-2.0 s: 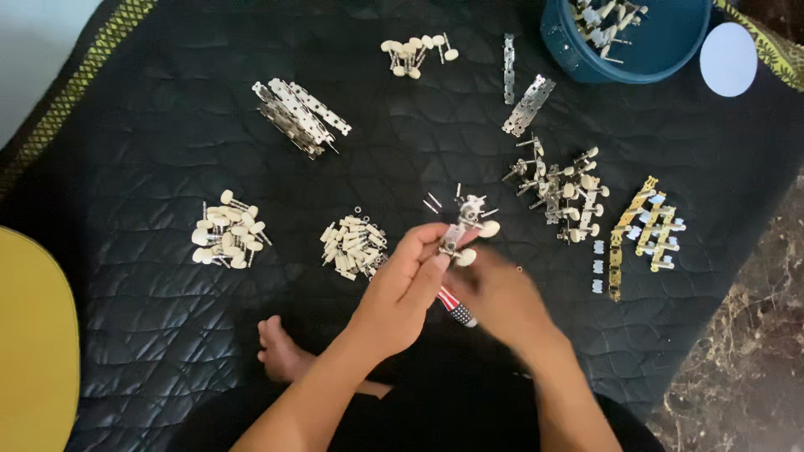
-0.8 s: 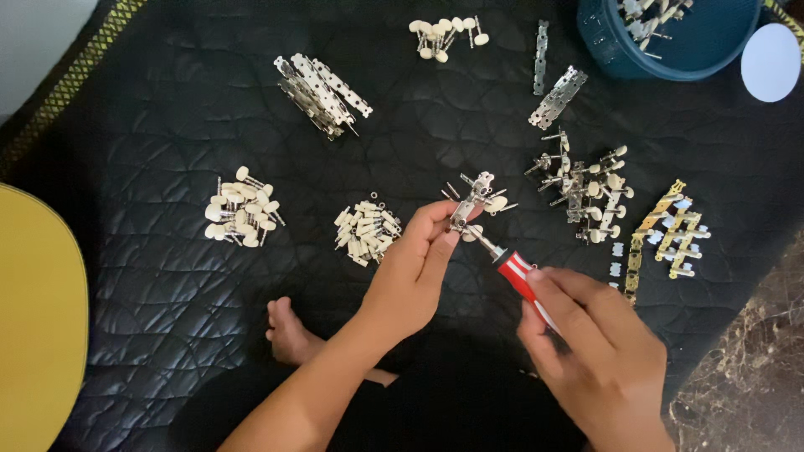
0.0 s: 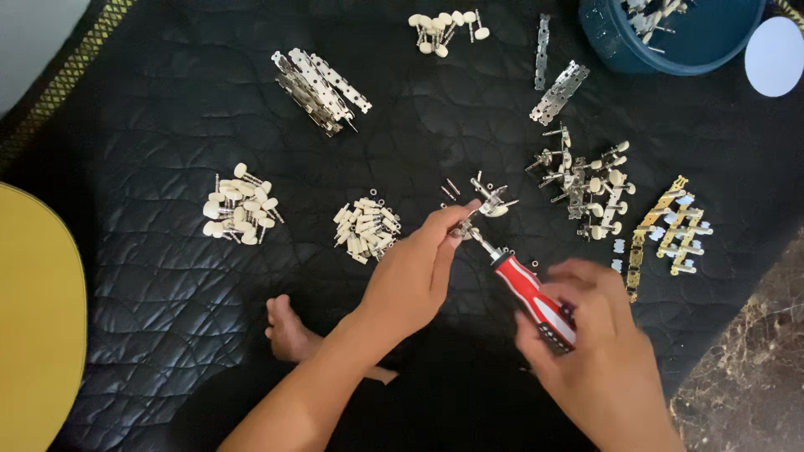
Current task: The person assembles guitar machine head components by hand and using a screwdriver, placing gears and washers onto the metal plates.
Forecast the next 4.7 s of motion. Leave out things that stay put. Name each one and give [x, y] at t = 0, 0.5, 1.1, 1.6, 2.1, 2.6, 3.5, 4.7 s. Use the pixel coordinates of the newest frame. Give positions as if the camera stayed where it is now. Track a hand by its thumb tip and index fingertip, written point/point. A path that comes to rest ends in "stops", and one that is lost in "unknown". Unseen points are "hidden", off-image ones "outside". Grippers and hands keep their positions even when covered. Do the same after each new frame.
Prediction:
metal guitar tuner plate with cream knobs: [476, 213] [468, 209] [463, 205] [458, 203] [450, 194] [449, 193] [443, 191] [438, 191]
American flag pattern screwdriver: [523, 285] [527, 278] [522, 277] [519, 270] [509, 262] [513, 255] [497, 260] [494, 261]
left hand: [454, 242]/[474, 209] [442, 233]/[458, 210] [441, 230]/[458, 206] [438, 226]/[455, 201] [432, 221]/[446, 197] [428, 219]/[441, 191] [424, 220]/[440, 192] [418, 216]/[432, 189]
right hand: [517, 327]/[546, 280] [523, 321]/[555, 284] [516, 324]/[561, 270] [537, 295]/[551, 264] [500, 311]/[553, 245] [511, 293]/[540, 255] [489, 303]/[527, 254] [494, 297]/[532, 251]

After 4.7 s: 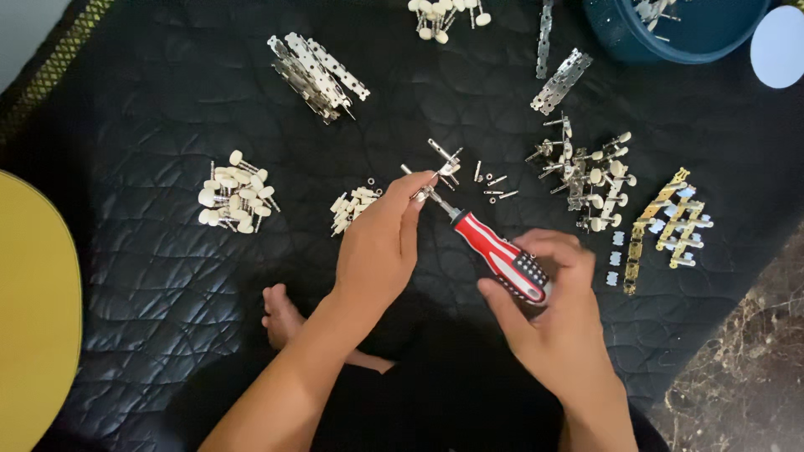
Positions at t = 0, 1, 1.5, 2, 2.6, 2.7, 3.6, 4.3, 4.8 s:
American flag pattern screwdriver: [491, 249] [490, 241] [487, 241] [489, 244] [488, 244] [488, 243] [474, 242] [482, 242] [491, 249]
left hand: [415, 204]/[430, 177] [415, 203]/[430, 172] [408, 201]/[424, 170] [413, 202]/[430, 170] [410, 202]/[425, 171] [411, 200]/[427, 169] [407, 199]/[388, 139] [401, 202]/[387, 136] [402, 203]/[401, 140]
right hand: [491, 286]/[530, 241] [522, 259]/[538, 219] [486, 278]/[518, 248] [517, 256]/[502, 236] [498, 265]/[513, 235] [514, 258]/[506, 238] [489, 259]/[476, 233] [477, 271]/[504, 238] [488, 273]/[521, 251]

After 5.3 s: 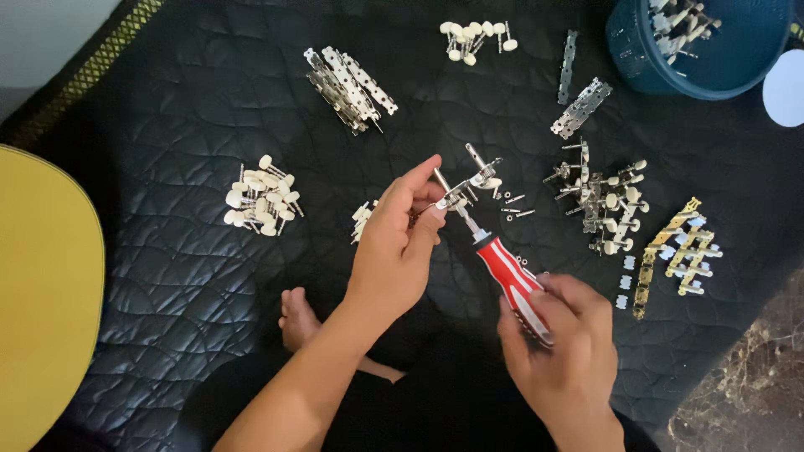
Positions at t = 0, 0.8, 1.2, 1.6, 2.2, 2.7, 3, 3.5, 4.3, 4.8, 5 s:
metal guitar tuner plate with cream knobs: [465, 187] [473, 202] [473, 199] [473, 196] [465, 197] [460, 187] [458, 188] [470, 196] [468, 214] [466, 207] [505, 240]
American flag pattern screwdriver: [507, 276] [516, 286] [516, 280] [513, 278] [529, 267] [519, 262] [510, 261] [508, 276] [578, 275] [505, 262] [517, 287]
left hand: [432, 208]/[438, 162] [443, 216]/[448, 174] [441, 218]/[456, 174] [446, 215]/[471, 190] [437, 218]/[460, 191] [427, 216]/[455, 186] [421, 217]/[448, 188] [425, 217]/[456, 194] [448, 226]/[469, 210] [439, 220]/[455, 203] [474, 251]/[488, 232]
right hand: [506, 309]/[532, 293] [514, 312]/[536, 286] [499, 312]/[530, 278] [513, 302]/[533, 271] [506, 298]/[536, 263] [513, 289]/[519, 264] [506, 294]/[533, 265] [537, 286]/[506, 272] [593, 284]/[567, 266] [497, 272]/[501, 258] [514, 251]/[502, 234]

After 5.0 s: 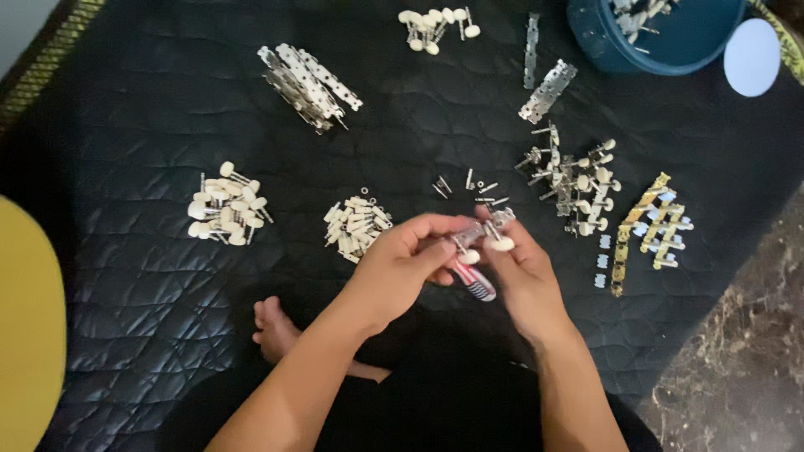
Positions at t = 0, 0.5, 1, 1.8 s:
metal guitar tuner plate with cream knobs: [476, 232] [503, 253] [508, 258] [470, 213]
left hand: [445, 247]/[458, 226] [475, 265]/[495, 244] [481, 273]/[502, 248] [442, 237]/[460, 215]
right hand: [486, 242]/[474, 226] [497, 257]/[487, 241] [497, 260]/[488, 248] [441, 257]/[450, 239]

